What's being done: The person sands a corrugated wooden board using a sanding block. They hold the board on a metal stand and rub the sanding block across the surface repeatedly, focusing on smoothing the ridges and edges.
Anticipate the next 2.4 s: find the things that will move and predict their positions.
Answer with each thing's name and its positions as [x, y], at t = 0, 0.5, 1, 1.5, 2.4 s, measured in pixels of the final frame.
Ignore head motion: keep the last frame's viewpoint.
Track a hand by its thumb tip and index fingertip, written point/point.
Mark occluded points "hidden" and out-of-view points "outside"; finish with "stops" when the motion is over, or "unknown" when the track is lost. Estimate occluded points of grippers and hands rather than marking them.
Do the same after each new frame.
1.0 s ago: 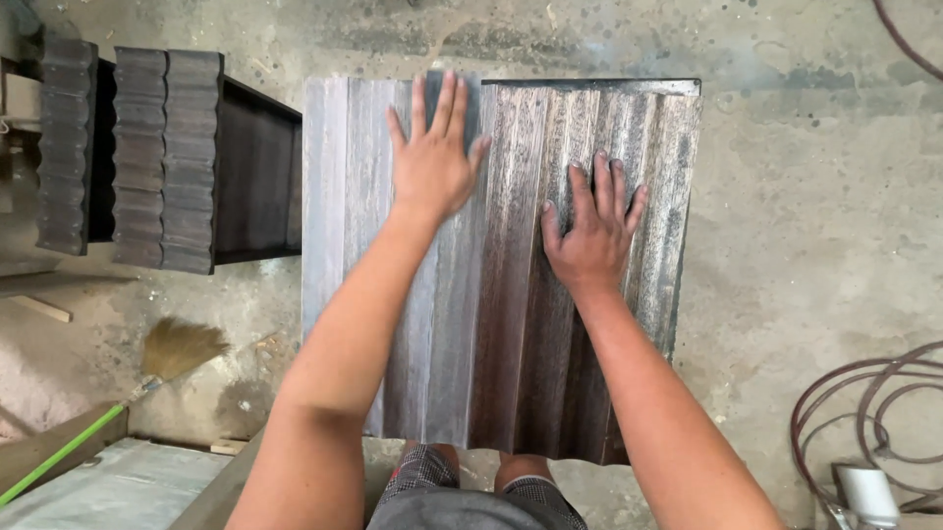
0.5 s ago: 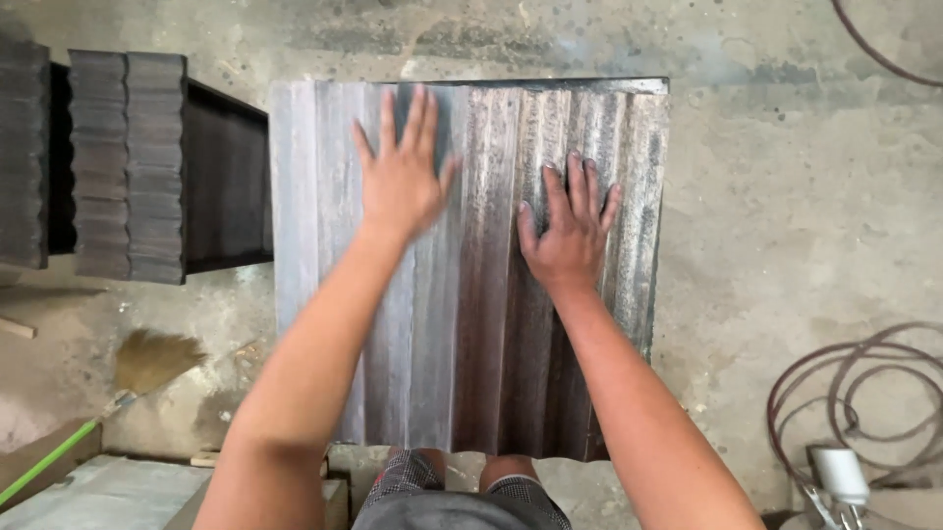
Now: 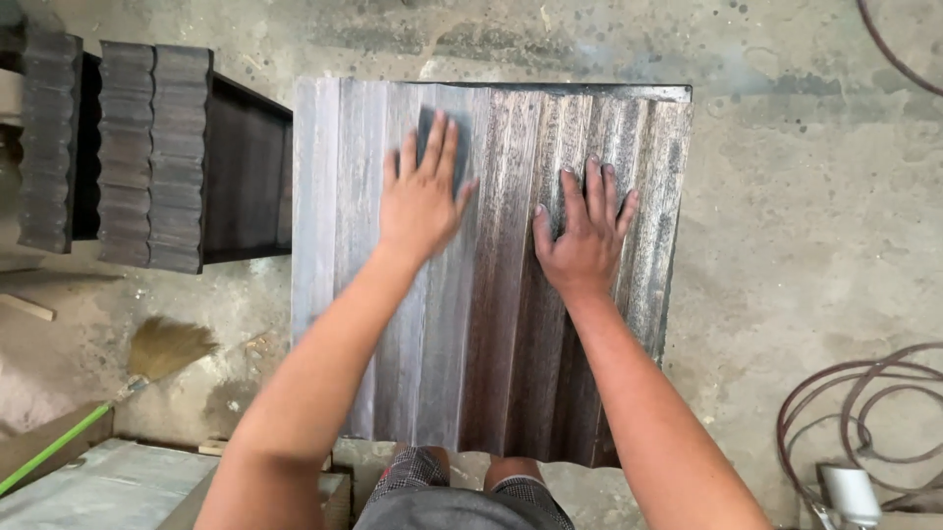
dark gray sanding block: [441, 141] [443, 116] [444, 142] [462, 113] [449, 133]
left hand: [477, 178]/[454, 127] [478, 153]/[453, 101] [482, 175]/[457, 121] [496, 145]/[474, 89] [495, 151]/[458, 100]

